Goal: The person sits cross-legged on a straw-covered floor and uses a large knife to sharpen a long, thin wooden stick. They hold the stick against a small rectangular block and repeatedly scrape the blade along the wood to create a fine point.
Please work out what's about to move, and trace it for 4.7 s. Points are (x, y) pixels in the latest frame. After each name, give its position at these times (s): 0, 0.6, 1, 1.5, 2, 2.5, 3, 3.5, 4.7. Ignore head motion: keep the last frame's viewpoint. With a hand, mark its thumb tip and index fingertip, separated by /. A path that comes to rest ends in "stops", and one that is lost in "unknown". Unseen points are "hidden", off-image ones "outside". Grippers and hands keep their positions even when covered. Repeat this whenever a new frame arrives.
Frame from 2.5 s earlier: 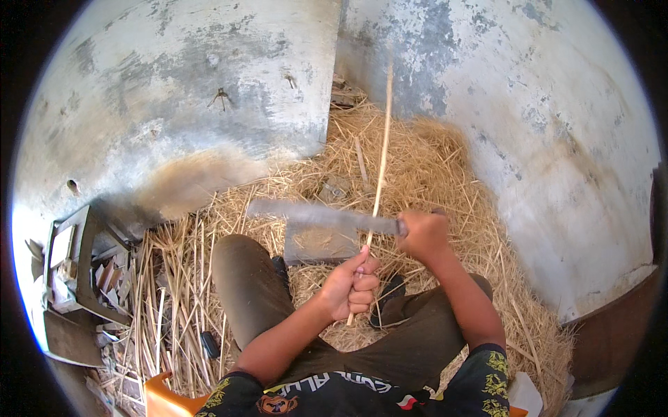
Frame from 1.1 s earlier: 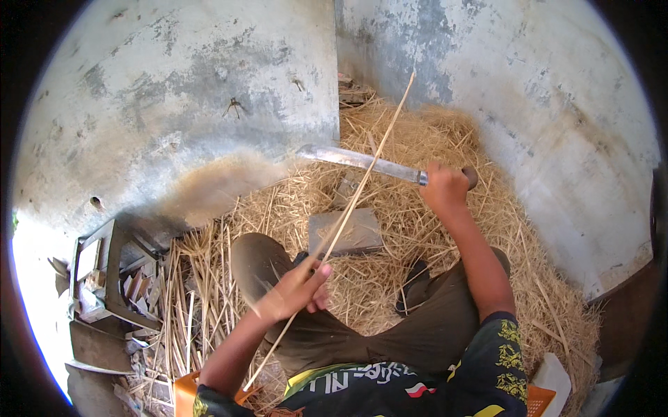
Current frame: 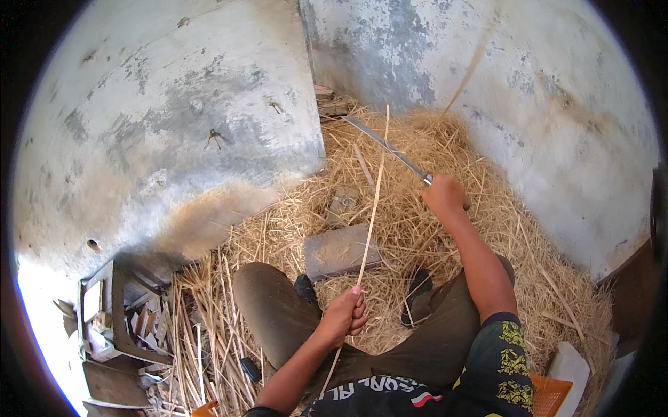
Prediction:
large knife with curved wooden handle: (402, 157) (444, 134) (394, 155) (408, 138) (390, 144) (421, 118) (419, 156) (336, 207) (346, 207)
long thin wooden stick: (367, 250) (371, 255) (351, 239) (338, 245) (364, 239) (399, 243) (386, 214) (363, 195) (359, 234)
left hand: (356, 286)/(357, 305) (337, 350)/(337, 364) (330, 318)/(332, 331) (326, 312)/(328, 326) (348, 303)/(357, 312) (345, 346)/(350, 366) (348, 311)/(347, 330) (353, 278)/(354, 297) (337, 324)/(337, 342)
right hand: (429, 189)/(435, 187) (457, 175)/(464, 177) (389, 185)/(384, 212) (414, 180)/(426, 192) (397, 186)/(406, 196) (421, 166)/(426, 176) (425, 183)/(434, 186) (394, 203)/(398, 199) (394, 207)/(401, 206)

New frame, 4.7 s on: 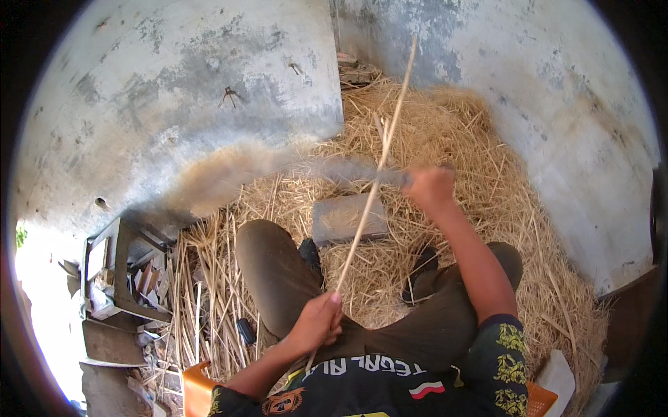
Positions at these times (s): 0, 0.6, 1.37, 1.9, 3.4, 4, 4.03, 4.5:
large knife with curved wooden handle: (360, 172) (388, 147) (373, 175) (498, 139) (475, 143) (462, 146) (461, 146) (389, 167)
long thin wooden stick: (371, 200) (386, 196) (371, 213) (377, 245) (437, 180) (404, 174) (397, 172) (345, 164)
left hand: (336, 292)/(334, 311) (325, 312)/(319, 331) (296, 343)/(293, 364) (276, 378)/(275, 387) (376, 265)/(368, 291) (366, 256)/(362, 282) (364, 254)/(360, 280) (335, 234)/(341, 260)
right hand: (410, 179)/(417, 179) (430, 164)/(437, 163) (424, 172)/(433, 173) (509, 159)/(513, 159) (451, 158)/(452, 169) (438, 172)/(440, 176) (438, 172)/(440, 176) (400, 220)/(402, 220)

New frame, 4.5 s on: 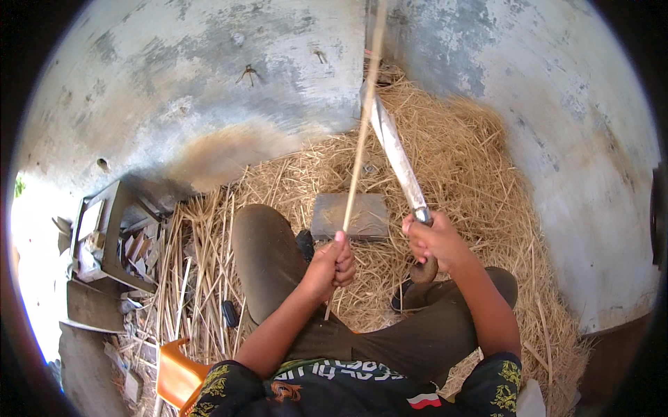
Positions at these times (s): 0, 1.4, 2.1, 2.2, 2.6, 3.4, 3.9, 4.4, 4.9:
large knife with curved wooden handle: (403, 172) (363, 226) (394, 172) (453, 133) (462, 130) (471, 134) (379, 192) (376, 190) (418, 159)
long thin wooden stick: (358, 162) (402, 178) (397, 193) (392, 220) (408, 222) (421, 219) (406, 195) (392, 209) (404, 211)
left hand: (337, 231)/(339, 259) (359, 259)/(352, 283) (349, 280)/(341, 301) (329, 302)/(318, 322) (322, 321)/(312, 340) (389, 258)/(389, 268) (399, 212)/(399, 222) (390, 219)/(395, 233) (395, 228)/(394, 242)
right hand: (405, 228)/(407, 228) (425, 217)/(429, 210) (449, 190)/(456, 189) (469, 179)/(475, 183) (446, 183)/(445, 179) (458, 182)/(462, 182) (426, 197)/(434, 204) (423, 207)/(428, 203) (451, 194)/(459, 193)

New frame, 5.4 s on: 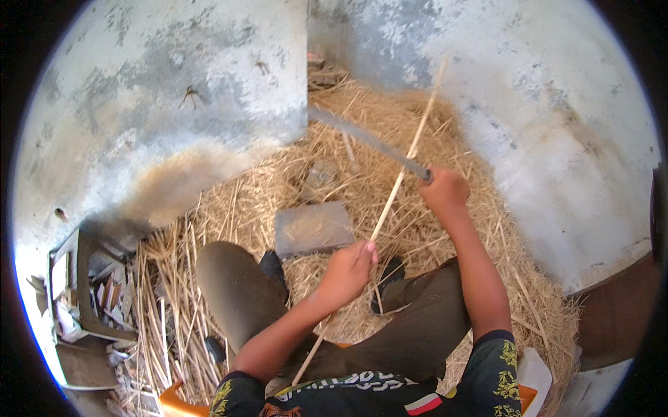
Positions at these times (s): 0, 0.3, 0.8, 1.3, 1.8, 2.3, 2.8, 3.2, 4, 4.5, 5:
large knife with curved wooden handle: (386, 149) (371, 184) (431, 142) (435, 133) (433, 145) (357, 200) (374, 168) (485, 170) (489, 169) (497, 170) (503, 168)
long thin wooden stick: (382, 219) (387, 212) (391, 226) (398, 225) (388, 227) (375, 223) (358, 219) (392, 212) (404, 235) (407, 238) (415, 233)
left hand: (371, 245)/(370, 261) (370, 249)/(369, 270) (370, 265)/(367, 284) (375, 266)/(372, 289) (373, 257)/(369, 279) (364, 240)/(365, 263) (357, 237)/(359, 260) (377, 244)/(372, 264) (385, 265)/(373, 273) (386, 267)/(375, 276) (390, 265)/(381, 279)
right hand: (424, 183)/(431, 183) (422, 185)/(427, 183) (452, 179)/(458, 181) (452, 177)/(455, 179) (455, 186)/(460, 185) (412, 210)/(417, 203) (414, 191)/(422, 188) (466, 181)/(471, 189) (470, 159)/(462, 167) (473, 165)/(476, 172) (486, 160)/(475, 168)

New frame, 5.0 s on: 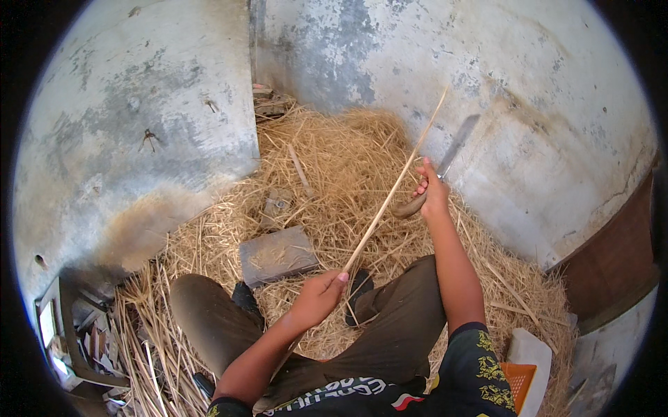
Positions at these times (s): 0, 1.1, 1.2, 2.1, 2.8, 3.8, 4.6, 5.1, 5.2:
large knife with curved wooden handle: (445, 164) (429, 156) (428, 148) (327, 175) (317, 187) (306, 212) (303, 209) (333, 177) (337, 172)
long thin wooden stick: (364, 241) (353, 233) (344, 234) (314, 237) (315, 247) (306, 241) (311, 230) (313, 240) (314, 241)
left hand: (346, 275)/(340, 290) (336, 266)/(335, 284) (331, 262)/(334, 281) (313, 255)/(315, 273) (317, 259)/(314, 277) (306, 258)/(300, 267) (308, 252)/(309, 264) (311, 255)/(308, 269) (313, 256)/(310, 271)
right hand: (427, 160)/(418, 170) (410, 163)/(407, 175) (406, 163)/(407, 179) (363, 198)/(369, 195) (359, 206)/(365, 201) (346, 210)/(353, 205) (347, 213)/(353, 208) (369, 190)/(377, 185) (374, 187)/(380, 181)

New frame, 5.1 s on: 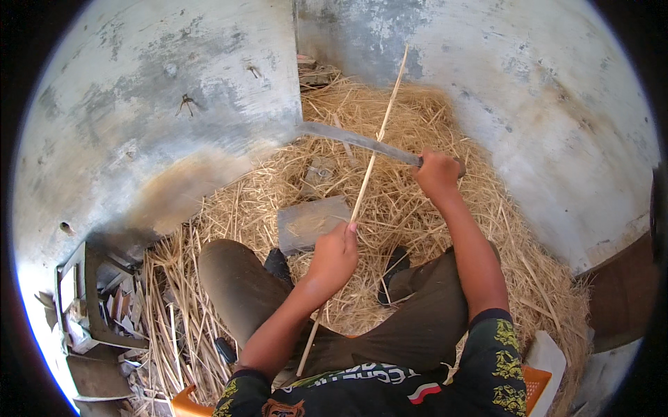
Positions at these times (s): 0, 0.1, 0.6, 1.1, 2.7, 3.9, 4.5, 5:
large knife with curved wooden handle: (380, 147) (384, 143) (451, 125) (393, 121) (459, 114) (442, 104) (416, 117) (373, 128)
long thin wooden stick: (357, 210) (358, 210) (390, 255) (341, 193) (375, 243) (382, 237) (379, 232) (364, 229)
left hand: (354, 225)/(349, 240) (356, 226)/(351, 241) (371, 287)/(365, 297) (329, 233)/(325, 257) (303, 353)/(294, 362) (387, 253)/(387, 265) (370, 244)/(370, 267) (360, 232)/(367, 241)
right hand: (417, 164)/(424, 160) (422, 161)/(428, 156) (455, 156)/(463, 158) (427, 153)/(433, 149) (437, 133)/(438, 143) (427, 137)/(426, 150) (407, 149)/(425, 166) (383, 174)/(393, 179)

